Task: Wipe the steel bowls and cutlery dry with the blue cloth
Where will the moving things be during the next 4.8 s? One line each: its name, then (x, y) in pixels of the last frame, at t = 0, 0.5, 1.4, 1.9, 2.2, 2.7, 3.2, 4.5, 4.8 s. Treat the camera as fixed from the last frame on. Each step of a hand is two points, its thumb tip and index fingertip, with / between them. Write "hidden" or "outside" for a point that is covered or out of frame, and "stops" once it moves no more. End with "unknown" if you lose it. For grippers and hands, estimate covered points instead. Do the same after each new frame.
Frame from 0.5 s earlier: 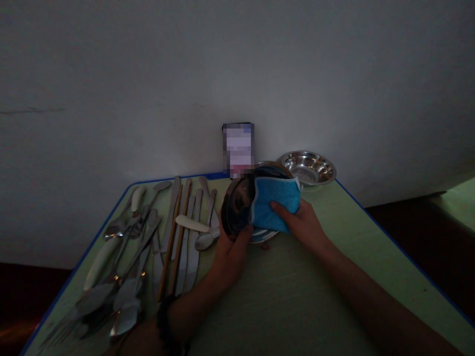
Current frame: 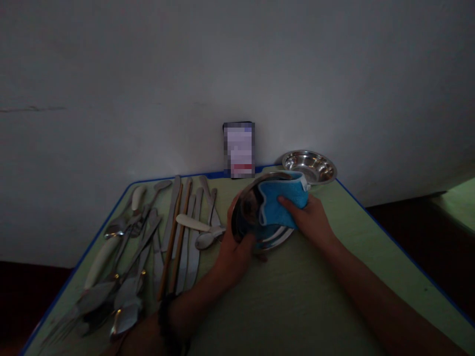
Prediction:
deep steel bowl: (266, 211) (276, 234) (259, 206) (260, 206) (247, 198) (248, 195) (236, 153) (238, 129) (255, 184)
blue cloth: (282, 201) (284, 207) (278, 206) (278, 206) (268, 194) (257, 171) (259, 135) (269, 136) (275, 165)
right hand: (281, 198)/(283, 199) (277, 208)/(291, 186) (277, 203)/(279, 204) (276, 203)/(283, 193) (268, 190)/(273, 188) (260, 166)/(260, 162) (256, 130)/(263, 133) (273, 136)/(277, 145) (275, 163)/(275, 162)

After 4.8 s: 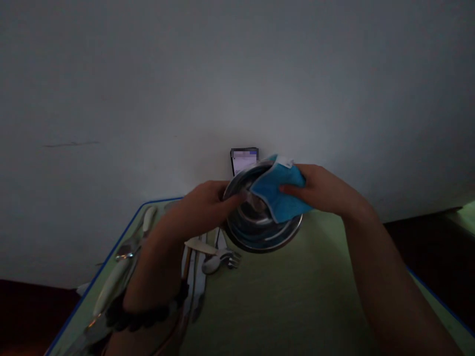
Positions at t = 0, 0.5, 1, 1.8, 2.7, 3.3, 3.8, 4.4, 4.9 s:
deep steel bowl: (262, 209) (263, 227) (263, 228) (241, 160) (262, 211) (246, 167) (250, 183) (244, 162) (251, 214)
blue cloth: (281, 189) (271, 197) (269, 196) (265, 168) (264, 176) (270, 168) (269, 167) (270, 170) (265, 183)
left hand: (249, 196)/(250, 209) (246, 201)/(249, 212) (249, 200)/(250, 213) (221, 159)/(222, 147) (249, 185)/(256, 186) (230, 165)/(233, 165) (234, 165)/(236, 174) (232, 164)/(231, 148) (253, 183)/(260, 169)
right hand: (281, 188)/(280, 185) (271, 195)/(270, 191) (268, 194)/(269, 189) (269, 166)/(274, 169) (269, 177)/(274, 180) (274, 170)/(282, 178) (274, 164)/(280, 175) (271, 172)/(273, 183) (269, 183)/(269, 184)

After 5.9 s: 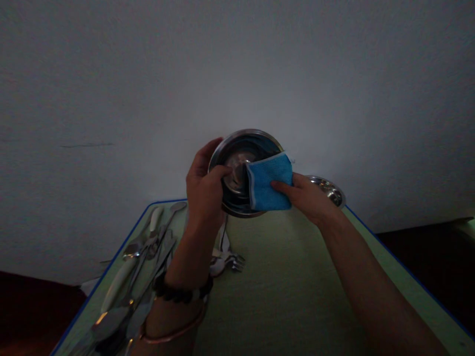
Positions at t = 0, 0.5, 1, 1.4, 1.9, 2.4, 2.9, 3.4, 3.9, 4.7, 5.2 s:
deep steel bowl: (247, 173) (258, 189) (243, 171) (251, 185) (238, 166) (257, 200) (242, 170) (250, 176) (249, 181) (249, 192) (249, 197)
blue cloth: (269, 182) (277, 172) (269, 179) (274, 181) (263, 179) (273, 186) (264, 181) (279, 169) (255, 176) (263, 200) (286, 174)
left hand: (230, 170)/(223, 140) (244, 166)/(245, 152) (228, 167)/(221, 148) (237, 165)/(238, 150) (219, 162)/(208, 141) (251, 173)/(259, 160) (225, 158)/(221, 141) (230, 160)/(230, 146) (232, 159)/(234, 145) (242, 169)/(246, 155) (241, 172)/(249, 161)
right hand: (272, 183)/(268, 183) (282, 169)/(284, 183) (273, 179)/(280, 190) (279, 180)/(283, 186) (266, 179)/(270, 191) (278, 182)/(280, 188) (266, 181)/(266, 192) (287, 163)/(282, 174) (266, 172)/(263, 166) (275, 207)/(275, 187) (291, 163)/(306, 175)

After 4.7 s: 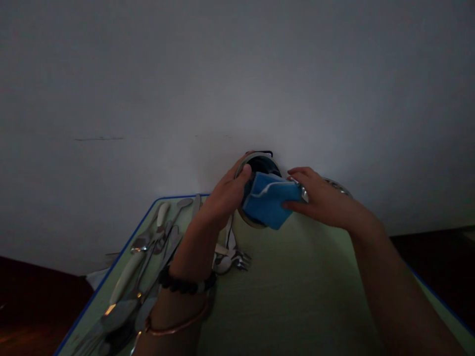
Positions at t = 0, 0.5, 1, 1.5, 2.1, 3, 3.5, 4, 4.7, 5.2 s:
deep steel bowl: (259, 190) (259, 194) (261, 199) (267, 218) (266, 219) (288, 254) (285, 248) (282, 242) (286, 243) (281, 243)
blue cloth: (272, 199) (299, 172) (271, 172) (287, 224) (278, 221) (293, 250) (293, 254) (291, 250) (292, 237) (294, 251)
left hand: (253, 166)/(257, 152) (253, 169)/(260, 158) (252, 165)/(260, 160) (270, 183)/(280, 187) (267, 188)/(274, 192) (260, 238)/(266, 218) unknown
right hand: (285, 205)/(285, 186) (305, 160)/(320, 173) (257, 196)/(260, 196) (283, 211)/(266, 209) (269, 236)/(263, 218) (287, 262)/(265, 251) (279, 261)/(268, 240) (282, 276)/(263, 273) (273, 259)/(269, 229) (282, 267)/(273, 276)

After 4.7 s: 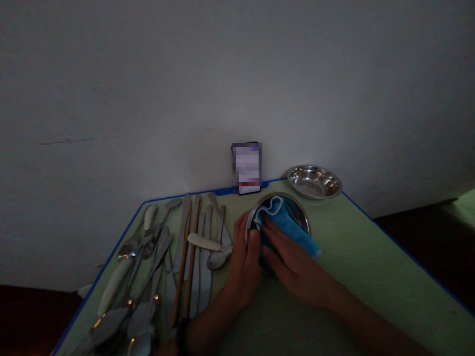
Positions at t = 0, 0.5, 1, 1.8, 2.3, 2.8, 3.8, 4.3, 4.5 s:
deep steel bowl: (278, 232) (273, 233) (276, 234) (266, 227) (260, 222) (270, 230) (274, 236) (277, 225) (285, 242)
blue cloth: (284, 226) (286, 239) (295, 227) (303, 229) (282, 213) (295, 223) (294, 222) (301, 220) (302, 222)
left hand: (252, 230)/(255, 212) (245, 228)/(250, 210) (255, 228)/(257, 211) (244, 225)/(244, 210) (236, 221)/(234, 208) (244, 229)/(243, 209) (253, 231)/(252, 218) (253, 231)/(252, 214) (272, 242)/(273, 235)
right hand: (266, 250)/(261, 221) (274, 257)/(267, 266) (277, 241)/(272, 215) (284, 242)/(274, 233) (288, 226)/(285, 221) (292, 223)/(289, 213) (299, 208)/(301, 205) (300, 207)/(302, 202) (298, 212)/(310, 208)

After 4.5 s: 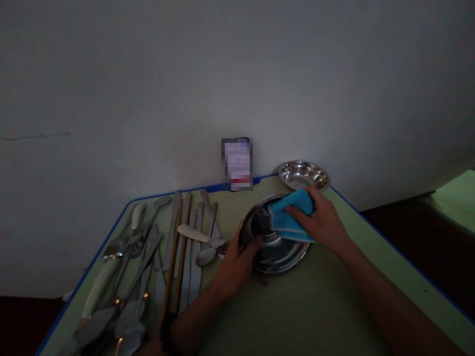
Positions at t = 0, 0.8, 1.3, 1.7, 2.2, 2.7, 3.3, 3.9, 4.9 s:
deep steel bowl: (275, 234) (272, 225) (255, 210) (263, 214) (269, 214) (259, 212) (278, 205) (255, 216) (283, 256)
blue cloth: (292, 215) (290, 209) (272, 221) (288, 209) (290, 210) (282, 215) (307, 195) (273, 212) (308, 229)
left hand: (262, 235)/(264, 229) (259, 232)/(256, 219) (253, 228)/(251, 222) (249, 224)/(241, 208) (253, 228)/(244, 209) (254, 228)/(250, 216) (236, 219)/(251, 221) (239, 216)/(252, 210) (243, 220)/(259, 227)
right hand: (288, 205)/(299, 201) (289, 201)/(297, 194) (273, 214)/(270, 215) (286, 204)/(287, 205) (288, 203)/(287, 203) (283, 208)/(283, 214) (308, 210)/(301, 188) (271, 245)/(260, 207) (298, 208)/(293, 223)

